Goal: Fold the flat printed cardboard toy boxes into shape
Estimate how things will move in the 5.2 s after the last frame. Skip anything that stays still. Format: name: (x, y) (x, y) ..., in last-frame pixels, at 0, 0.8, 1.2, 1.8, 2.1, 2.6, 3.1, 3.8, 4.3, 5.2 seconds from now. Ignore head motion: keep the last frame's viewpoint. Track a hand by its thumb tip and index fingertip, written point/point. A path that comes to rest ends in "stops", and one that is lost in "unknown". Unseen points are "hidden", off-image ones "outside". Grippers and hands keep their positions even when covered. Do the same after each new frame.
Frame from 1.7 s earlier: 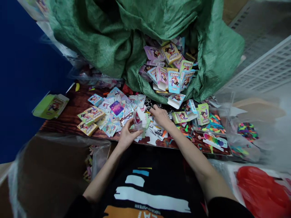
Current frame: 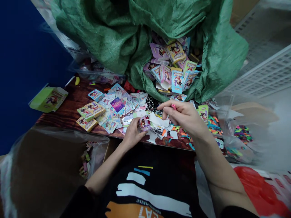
pink strap with keyring: (173, 107) (178, 93) (173, 101) (169, 117) (168, 120) (159, 123) (151, 121) (154, 120) (153, 123) (156, 132)
right hand: (161, 108)/(156, 111) (165, 90)/(160, 96) (164, 87)/(160, 93) (175, 99)/(156, 110) (184, 103)/(162, 114) (169, 102)/(155, 113) (153, 120)/(149, 113) (152, 121)/(149, 115) (153, 125)/(148, 117) (161, 126)/(159, 126)

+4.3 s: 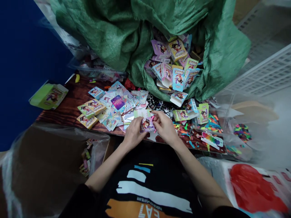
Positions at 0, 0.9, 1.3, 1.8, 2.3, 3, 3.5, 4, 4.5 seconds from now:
purple cartoon toy box: (147, 125) (146, 123) (144, 121) (143, 121) (147, 123) (144, 123) (146, 124) (152, 129) (153, 129)
pink strap with keyring: (154, 120) (158, 129) (156, 126) (155, 129) (159, 119) (150, 121) hidden hidden hidden
left hand: (144, 130)/(144, 118) (147, 130)/(143, 118) (146, 129)/(142, 117) (145, 128)/(141, 117) (146, 130)/(144, 118) (142, 128)/(140, 117) (143, 130)/(143, 118) (149, 130)/(148, 122) (149, 131)/(148, 117)
right hand: (155, 122)/(149, 114) (163, 123)/(160, 123) (160, 127)/(160, 126) (156, 130)/(155, 129) (167, 118)/(161, 120) (152, 127)/(147, 125) (146, 135)/(144, 132) (156, 125)/(159, 132) (161, 123)/(157, 122)

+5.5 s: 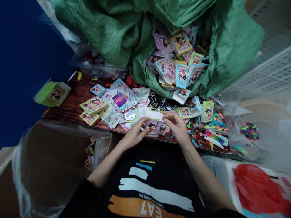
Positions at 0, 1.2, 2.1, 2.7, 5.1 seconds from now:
purple cartoon toy box: (153, 128) (153, 131) (151, 138) (96, 98) (106, 97)
left hand: (149, 129)/(151, 120) (150, 132)/(150, 119) (149, 135)/(154, 128) (102, 99)/(95, 90) (143, 118)/(144, 112)
right hand: (162, 119)/(161, 119) (156, 122)/(157, 123) (154, 131)/(152, 131) (149, 130)/(146, 128) unknown

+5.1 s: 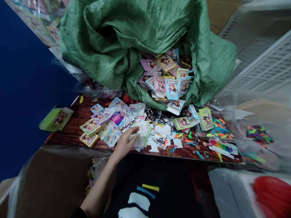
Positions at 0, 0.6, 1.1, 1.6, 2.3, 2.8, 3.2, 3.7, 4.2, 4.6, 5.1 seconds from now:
green cartoon toy box: (206, 119) (205, 116) (151, 131) (125, 131) (125, 139) (126, 138) (136, 134) (127, 137) (125, 136) (127, 136) (124, 137)
white and green QR code card: hidden hidden hidden hidden (147, 135) (139, 127) (151, 125) (142, 128) (140, 129) (147, 122) (144, 118)
white and green paper card: hidden hidden hidden hidden hidden hidden hidden hidden hidden (141, 126) (144, 120)
left hand: (138, 134)/(139, 128) (135, 136)/(136, 130) (150, 140)/(150, 126) (127, 134)/(131, 127) (126, 143)/(129, 133) (128, 141)/(130, 131) (137, 144)/(134, 131) (131, 144)/(127, 131) (129, 143)/(124, 130) (131, 143)/(126, 129) (129, 144)/(124, 130)

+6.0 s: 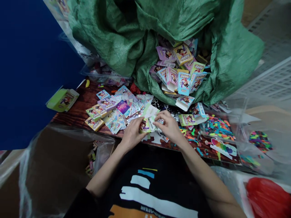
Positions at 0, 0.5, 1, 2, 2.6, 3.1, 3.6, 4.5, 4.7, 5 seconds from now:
green cartoon toy box: (145, 125) (150, 124) (150, 126) (150, 128) (147, 126) (147, 127) (148, 128) (148, 128) (147, 128) (150, 129)
small neon yellow toy: hidden hidden hidden (155, 125) (150, 125) (149, 128) (151, 128) hidden hidden hidden
left hand: (146, 132)/(146, 118) (153, 131)/(149, 118) (154, 133)/(150, 120) (151, 134)/(151, 122) (150, 133)/(146, 121) (147, 134)/(146, 121) (149, 135)/(147, 121) stops
right hand: (154, 122)/(155, 123) (178, 129)/(175, 131) (185, 130)/(185, 132) (156, 126)/(153, 129) (175, 119)/(170, 118) (159, 127)/(157, 129) (158, 128)/(156, 130) (152, 126)/(150, 129) (153, 127)/(150, 130) (162, 127)/(159, 129)

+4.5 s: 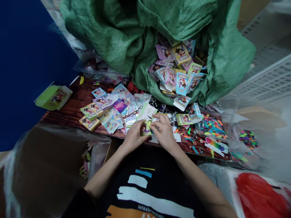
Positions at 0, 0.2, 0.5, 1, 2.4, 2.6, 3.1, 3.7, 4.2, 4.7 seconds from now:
green cartoon toy box: (145, 128) (145, 128) (148, 128) (146, 126) (141, 124) (142, 124) (147, 120) (139, 118) (137, 118) (136, 120)
left hand: (148, 134)/(147, 121) (146, 133)/(145, 121) (148, 135)/(147, 121) (149, 133)/(145, 120) (145, 131)/(140, 118) (147, 131)/(142, 118) (153, 128)/(150, 117) (142, 123)/(138, 113) (141, 123)/(138, 114) (142, 127)/(139, 115)
right hand: (150, 125)/(148, 128) (152, 127)/(148, 130) (160, 126)/(157, 129) (171, 121)/(168, 119) (171, 115)/(169, 109) (169, 114)/(167, 107) (167, 115)/(166, 115) (148, 118)/(143, 112) (166, 110)/(164, 111) (159, 105)/(158, 107)

